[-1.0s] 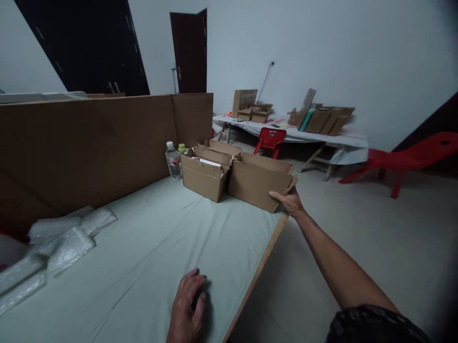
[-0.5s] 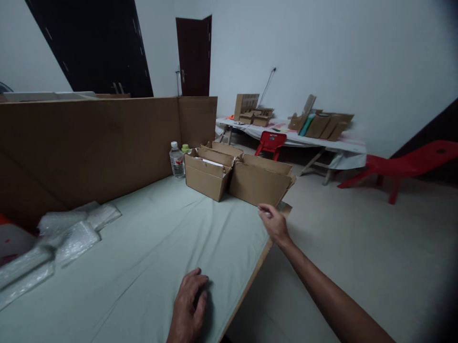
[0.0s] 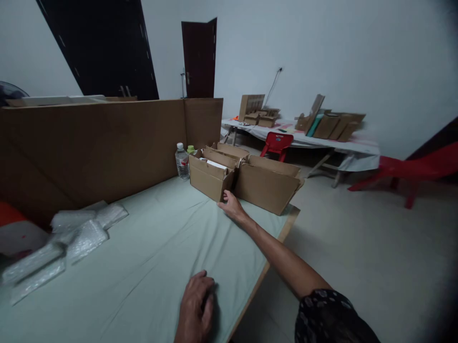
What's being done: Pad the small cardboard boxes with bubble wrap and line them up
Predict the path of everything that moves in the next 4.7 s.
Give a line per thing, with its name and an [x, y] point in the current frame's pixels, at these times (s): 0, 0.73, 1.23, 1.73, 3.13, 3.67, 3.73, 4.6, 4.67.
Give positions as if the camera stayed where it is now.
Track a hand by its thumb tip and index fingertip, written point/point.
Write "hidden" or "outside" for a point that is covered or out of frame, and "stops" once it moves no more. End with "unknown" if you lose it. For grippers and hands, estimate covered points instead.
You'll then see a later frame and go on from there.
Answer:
bubble wrap strip: [34, 270] [34, 270] [34, 270] [34, 270] [34, 270] [34, 270] [34, 270] [20, 252] [20, 246]
left hand: [206, 295]/[215, 284] [208, 295]/[216, 285] [207, 297]/[217, 286] outside/[191, 328] unknown
right hand: [217, 203]/[220, 190] [288, 197]/[293, 192] [274, 213]/[277, 207] [192, 274]/[185, 266] [94, 315]/[81, 316] outside outside [44, 240]/[42, 244] [52, 229]/[50, 233]

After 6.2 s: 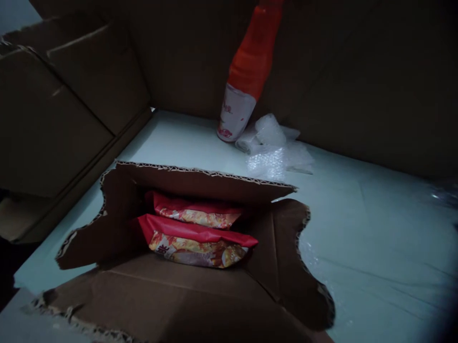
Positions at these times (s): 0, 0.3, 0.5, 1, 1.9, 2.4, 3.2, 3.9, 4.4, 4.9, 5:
small cardboard box with red snack packets: hidden [177, 222] [182, 231] [185, 269] stops
bubble wrap strip: [312, 259] [312, 259] [312, 259] [287, 257] [296, 323] [289, 334] [286, 340] outside outside outside outside

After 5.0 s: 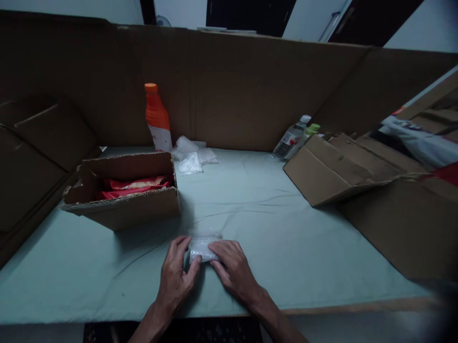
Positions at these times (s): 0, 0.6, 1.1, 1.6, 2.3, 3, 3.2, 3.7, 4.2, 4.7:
bubble wrap strip: [204, 249] [200, 260] [200, 262] [204, 267] [199, 275] [208, 241] [218, 222] [190, 171] [151, 185] [142, 197]
left hand: [194, 255]/[191, 239] [198, 268]/[188, 240] [195, 271]/[183, 240] [202, 279]/[208, 269] [191, 286]/[197, 281] [114, 207]/[115, 193] [108, 215]/[106, 199] [108, 224]/[114, 216] stops
right hand: [212, 258]/[206, 249] [208, 270]/[202, 261] [205, 274]/[202, 260] [210, 272]/[207, 241] [201, 276]/[199, 263] [213, 231]/[214, 229] [225, 214]/[227, 210] [195, 169]/[199, 159] [156, 179]/[148, 178] [154, 190]/[155, 195]

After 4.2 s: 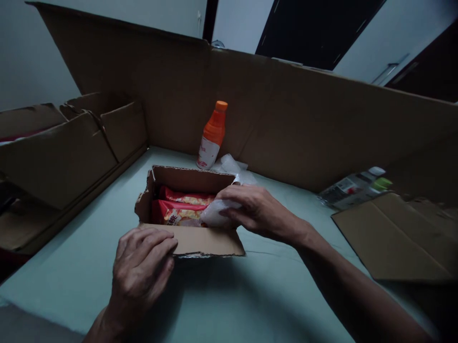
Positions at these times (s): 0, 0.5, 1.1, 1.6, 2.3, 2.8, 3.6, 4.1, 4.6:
small cardboard box with red snack packets: [188, 215] [187, 215] [191, 212] [190, 212] [191, 210] [192, 209] stops
bubble wrap strip: [218, 213] [198, 221] [206, 219] [209, 218] [217, 217] [214, 215] [209, 212] [208, 216] [217, 213]
left hand: [167, 249]/[178, 242] [167, 246]/[178, 241] [168, 245]/[179, 241] [166, 247]/[176, 245] [167, 244]/[177, 242] [167, 241]/[177, 238] [169, 237]/[179, 234] [170, 233]/[179, 230] [143, 229]/[128, 206]
right hand: [225, 209]/[216, 205] [213, 216]/[211, 222] [221, 219]/[208, 223] [220, 221]/[205, 218] [188, 214]/[189, 206] [190, 210]/[193, 209] [215, 217]/[212, 212] [219, 212]/[219, 217] [248, 237]/[246, 216]

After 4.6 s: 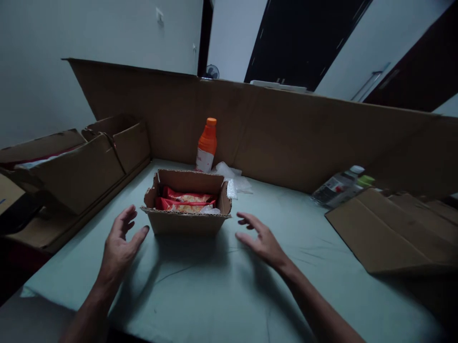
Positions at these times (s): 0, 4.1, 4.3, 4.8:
small cardboard box with red snack packets: [188, 205] outside outside outside
right hand: [237, 229]/[235, 212] outside outside outside

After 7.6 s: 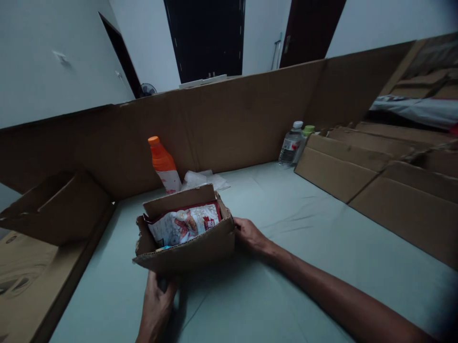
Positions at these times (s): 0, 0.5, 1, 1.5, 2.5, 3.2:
small cardboard box with white and blue packets: [186, 233] [198, 238] [194, 231] [185, 238] stops
bubble wrap pouch: [196, 188] [192, 183] [244, 185] [269, 236] [268, 296] [265, 292]
left hand: [173, 273]/[165, 257] [173, 277]/[168, 269] [173, 277]/[166, 259] [175, 332]/[167, 301] outside outside/[264, 341]
right hand: [228, 224]/[220, 225] [194, 180]/[189, 182] [256, 183]/[254, 185] [307, 286]/[306, 283] outside outside/[276, 316]

